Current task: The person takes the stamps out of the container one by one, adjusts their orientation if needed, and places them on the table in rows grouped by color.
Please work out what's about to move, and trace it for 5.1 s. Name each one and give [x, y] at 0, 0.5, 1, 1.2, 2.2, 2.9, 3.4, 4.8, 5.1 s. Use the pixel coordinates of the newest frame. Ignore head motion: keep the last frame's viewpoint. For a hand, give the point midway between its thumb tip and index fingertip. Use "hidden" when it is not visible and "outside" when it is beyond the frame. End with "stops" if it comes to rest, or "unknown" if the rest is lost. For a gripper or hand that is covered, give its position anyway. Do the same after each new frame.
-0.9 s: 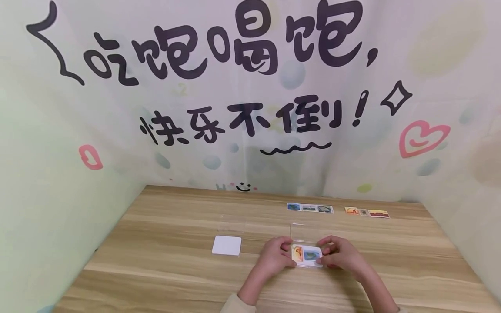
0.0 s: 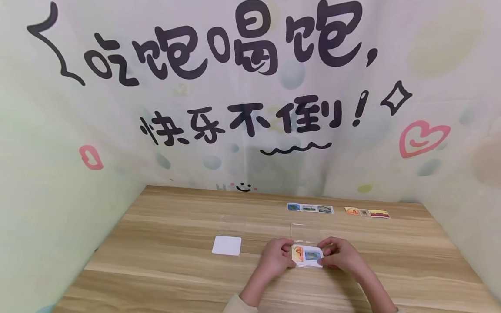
blue-green postage stamp: [313, 255] [313, 255] [314, 254] [316, 255] [318, 252] [319, 250] [321, 247] [326, 239] [324, 237]
right hand: [317, 254] [318, 252] [319, 253] [320, 254] [324, 252] [326, 248] [328, 244] [333, 238] [332, 235]

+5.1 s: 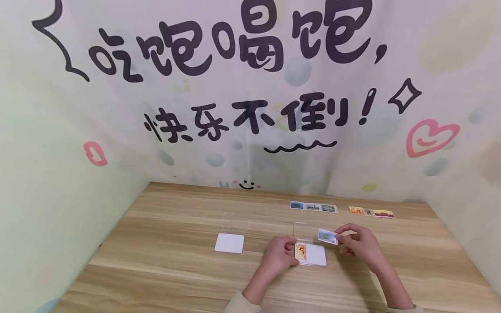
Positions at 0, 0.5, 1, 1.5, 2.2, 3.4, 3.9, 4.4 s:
blue-green postage stamp: [328, 237] [325, 229] [322, 223] [318, 219] [315, 215] [309, 211] [305, 210] [302, 208]
right hand: [336, 235] [332, 227] [329, 221] [326, 218] [322, 213] [315, 210] [312, 209] [309, 206]

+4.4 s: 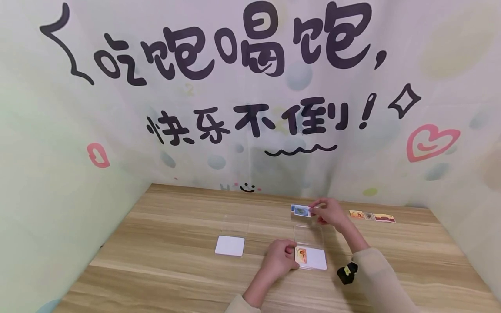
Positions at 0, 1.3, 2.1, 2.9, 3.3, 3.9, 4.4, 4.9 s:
blue-green postage stamp: [302, 211] [295, 208] [292, 207] [288, 207] [287, 206] stops
right hand: [309, 209] [301, 206] [298, 205] [294, 205] [293, 204] stops

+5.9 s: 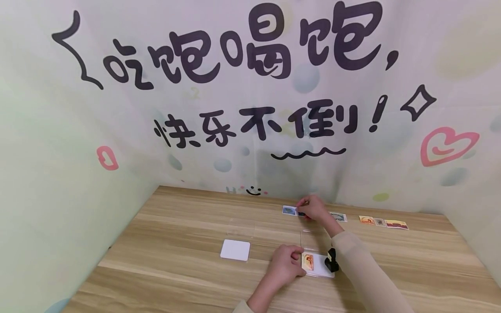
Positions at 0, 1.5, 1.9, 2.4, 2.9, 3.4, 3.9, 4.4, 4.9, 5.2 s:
right hand: [295, 209] [295, 209] [296, 208] [297, 208] [297, 208] [299, 209] [301, 210] [303, 215] [304, 218] [305, 220]

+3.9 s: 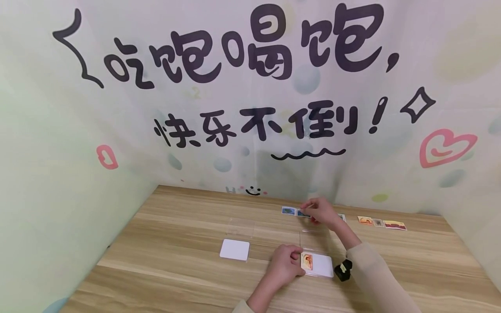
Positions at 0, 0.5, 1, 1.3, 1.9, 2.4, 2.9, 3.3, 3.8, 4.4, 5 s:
right hand: [301, 211] [302, 215] [304, 218] [304, 221] [304, 223] [306, 225] [306, 230] [308, 235] [308, 238] [308, 242] [308, 248]

